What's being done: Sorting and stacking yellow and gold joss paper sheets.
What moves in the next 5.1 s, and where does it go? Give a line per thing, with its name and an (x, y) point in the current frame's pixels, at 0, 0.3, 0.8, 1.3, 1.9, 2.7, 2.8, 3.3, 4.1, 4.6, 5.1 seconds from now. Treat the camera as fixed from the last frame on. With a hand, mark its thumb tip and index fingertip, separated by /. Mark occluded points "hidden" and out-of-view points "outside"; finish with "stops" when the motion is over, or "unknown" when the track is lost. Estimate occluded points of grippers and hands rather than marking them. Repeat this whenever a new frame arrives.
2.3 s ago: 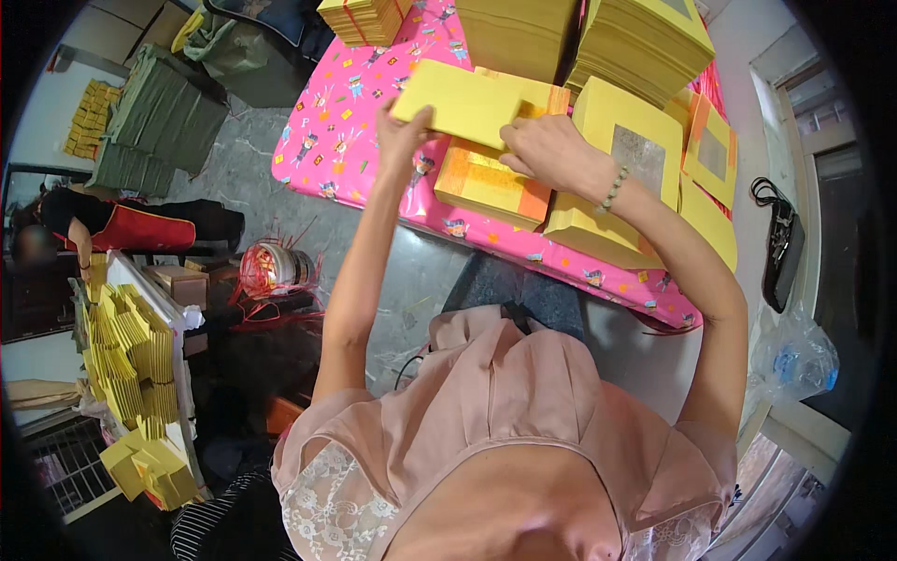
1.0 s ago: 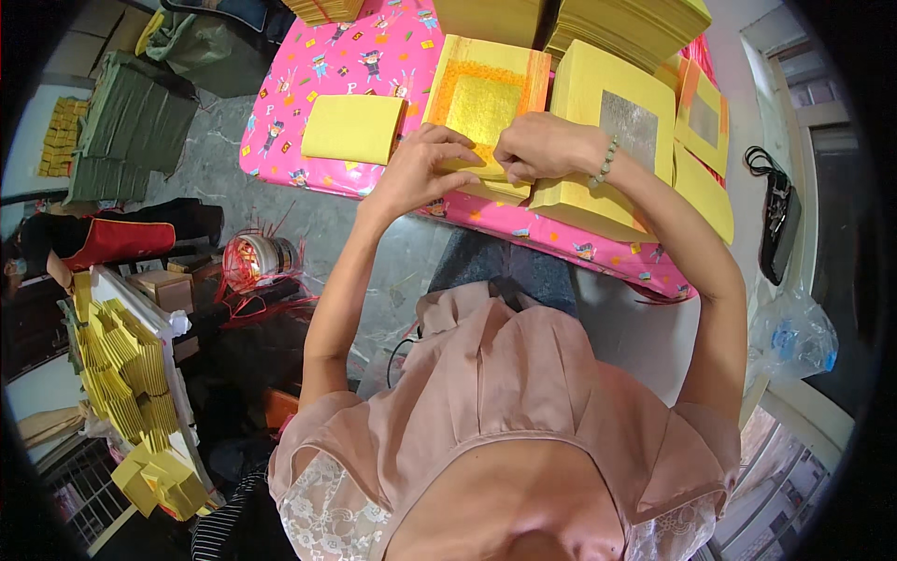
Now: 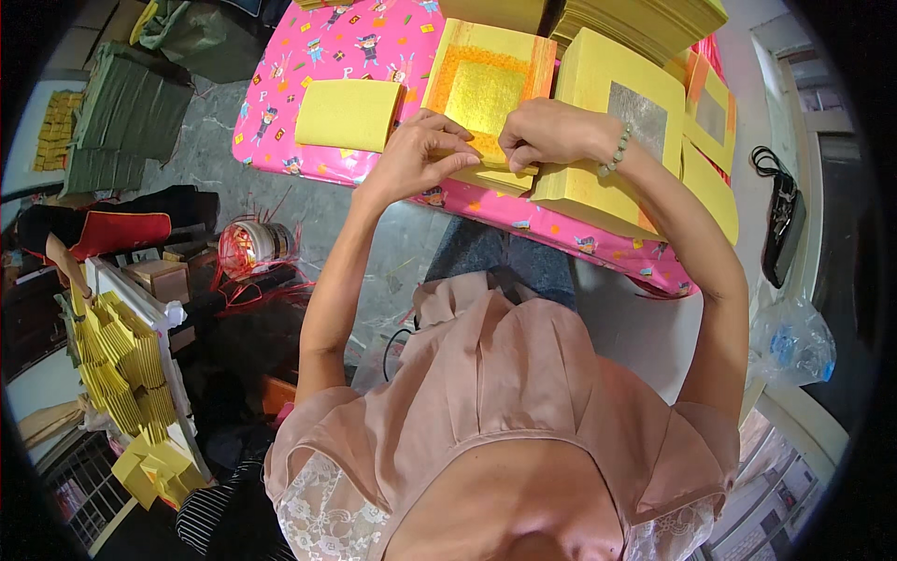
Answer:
yellow gold-foil joss paper bundle: (485, 95) (485, 94) (490, 92) (492, 66) stops
left hand: (471, 162)/(474, 154) (471, 162)/(473, 153) (465, 155)/(467, 140) (480, 107)/(488, 56) unknown
right hand: (518, 167)/(526, 160) (518, 166)/(527, 161) (516, 168)/(527, 154) (521, 64)/(536, 59) (514, 38)/(519, 39) (500, 45)/(496, 37) (498, 45)/(493, 36) (496, 42)/(483, 31) (519, 109)/(514, 95) (524, 113)/(517, 96) (519, 111)/(531, 100)

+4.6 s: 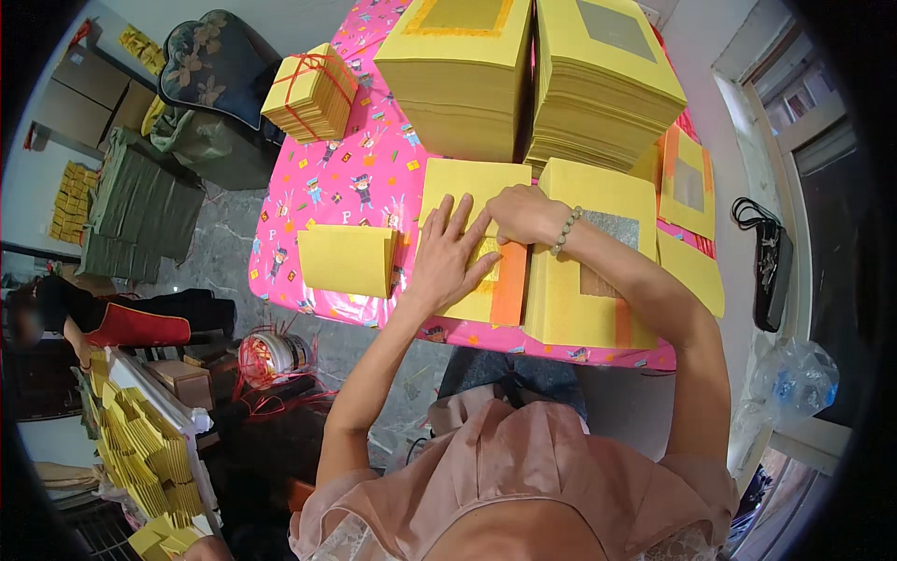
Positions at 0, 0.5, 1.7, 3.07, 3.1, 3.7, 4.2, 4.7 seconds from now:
yellow gold-foil joss paper bundle: (475, 195) (475, 195) (475, 186) (348, 260) stops
left hand: (497, 256)/(486, 210) (483, 265)/(471, 210) (461, 226)/(447, 222) (340, 271)/(333, 262) (340, 271)/(335, 263) (344, 268)/(338, 265) (346, 267)/(315, 267) (357, 268)/(333, 247)
right hand: (509, 241)/(502, 223) (505, 240)/(514, 226) (498, 223)/(496, 207) (510, 258)/(510, 239) (509, 258)/(510, 238) (508, 263)/(503, 235) (508, 257)/(512, 240) (504, 261)/(508, 242)

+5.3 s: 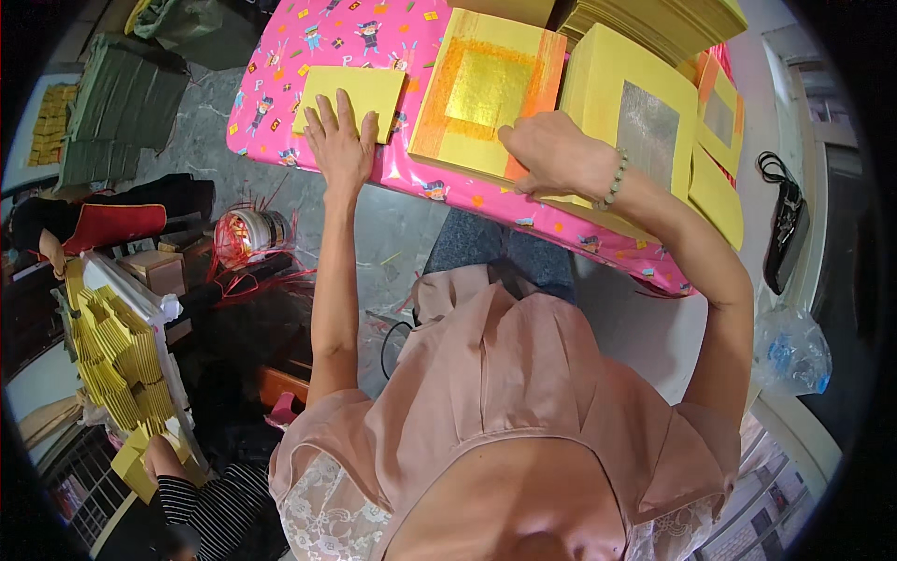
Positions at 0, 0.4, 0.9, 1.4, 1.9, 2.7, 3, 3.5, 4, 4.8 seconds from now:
yellow gold-foil joss paper bundle: (486, 93) (491, 93) (493, 86) (501, 55) (497, 57) (496, 62) (497, 62) (499, 55) stops
left hand: (373, 115)/(338, 91) (459, 157)/(457, 127) (478, 148)/(476, 135) (496, 119)/(507, 72) (520, 119)/(516, 59) unknown
right hand: (523, 186)/(528, 153) (528, 169)/(536, 156) (509, 158)/(518, 141) (538, 42)/(548, 40) (519, 34)/(527, 33) (511, 37)/(504, 28) (511, 39)/(504, 30) (532, 102)/(510, 96) (526, 94)/(512, 93) (541, 104)/(519, 93)

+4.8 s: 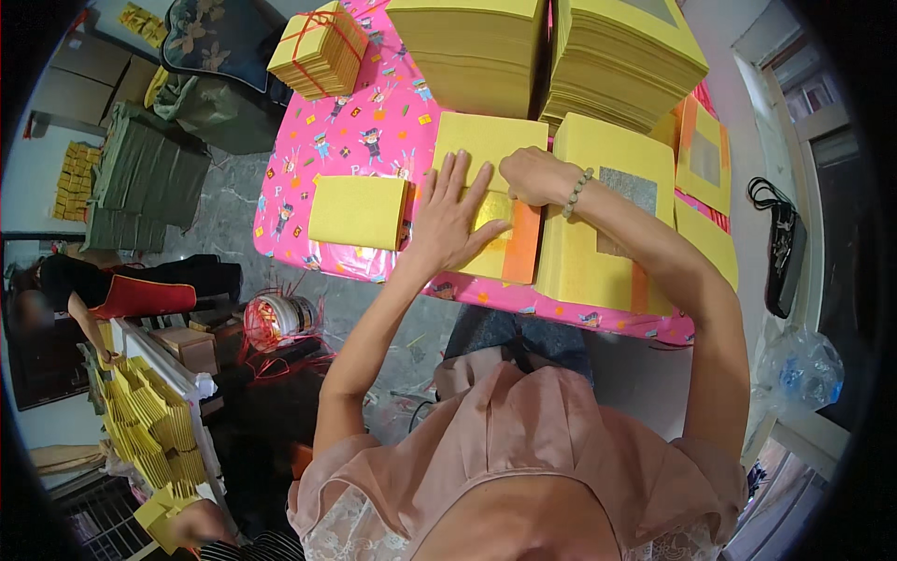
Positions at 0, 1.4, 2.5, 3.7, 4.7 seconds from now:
yellow gold-foil joss paper bundle: (489, 151) (486, 142) (355, 211) stops
left hand: (504, 224)/(488, 164) (465, 184)/(450, 176) (348, 224)/(337, 218) (351, 221)/(326, 217) (354, 220)/(323, 202)
right hand: (533, 193)/(512, 185) (510, 174)/(510, 166) (521, 207)/(527, 195) (520, 209)/(528, 196) (523, 267)/(523, 249)

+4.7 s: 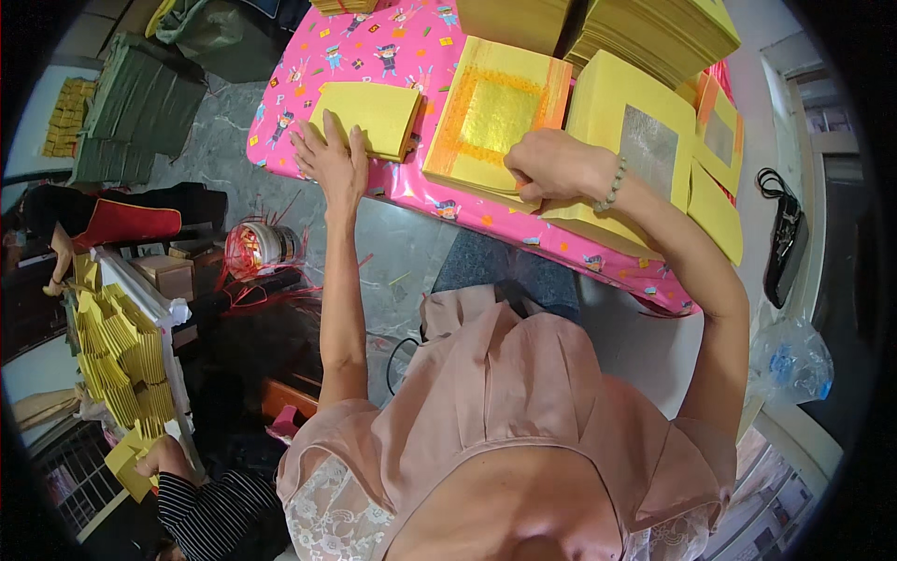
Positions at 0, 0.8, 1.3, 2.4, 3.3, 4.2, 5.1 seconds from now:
yellow gold-foil joss paper bundle: (498, 116) (502, 116) (502, 114) (509, 85) stops
left hand: (360, 131)/(329, 110) (482, 189)/(484, 165) (485, 177)/(482, 159) (529, 143)/(523, 85) unknown
right hand: (533, 196)/(536, 178) (531, 181)/(538, 174) (528, 184)/(536, 172) (530, 63)/(529, 59) (517, 65)/(515, 57) (525, 129)/(522, 120) (536, 143)/(517, 124)

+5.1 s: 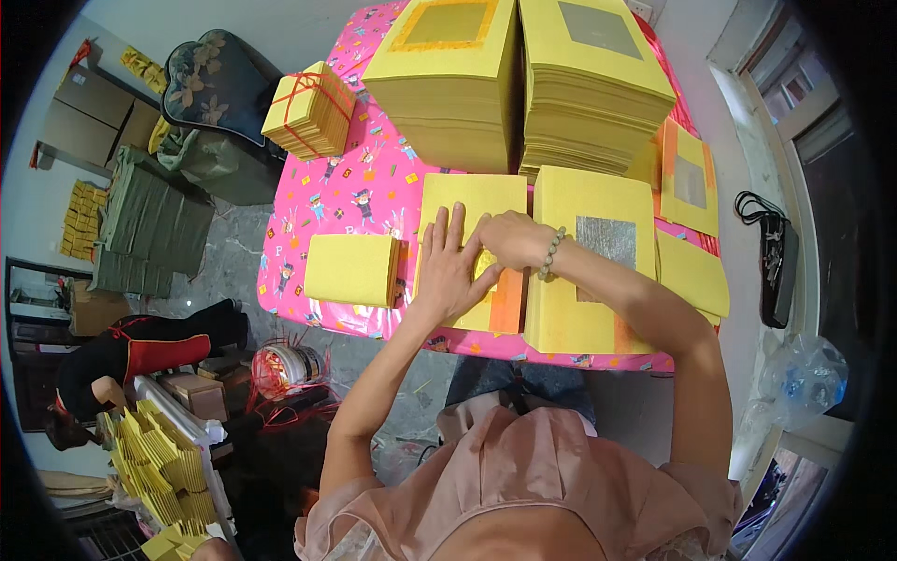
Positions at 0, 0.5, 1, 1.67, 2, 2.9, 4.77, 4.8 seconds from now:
yellow gold-foil joss paper bundle: (474, 209) (471, 207) (470, 206) (447, 218) (349, 255) (351, 261) (351, 301) (351, 301)
left hand: (499, 267)/(483, 219) (488, 264)/(465, 213) (448, 246)/(437, 206) (440, 234)/(435, 230) (339, 276)/(329, 269) (340, 279)/(317, 277) (363, 299)/(355, 279) (354, 308)/(343, 290)
right hand: (507, 262)/(487, 246) (508, 242)/(504, 233) (491, 235)/(491, 209) (478, 250)/(476, 240) (490, 243)/(495, 227) (499, 247)/(506, 232) (512, 309)/(514, 296) (512, 307)/(515, 296)

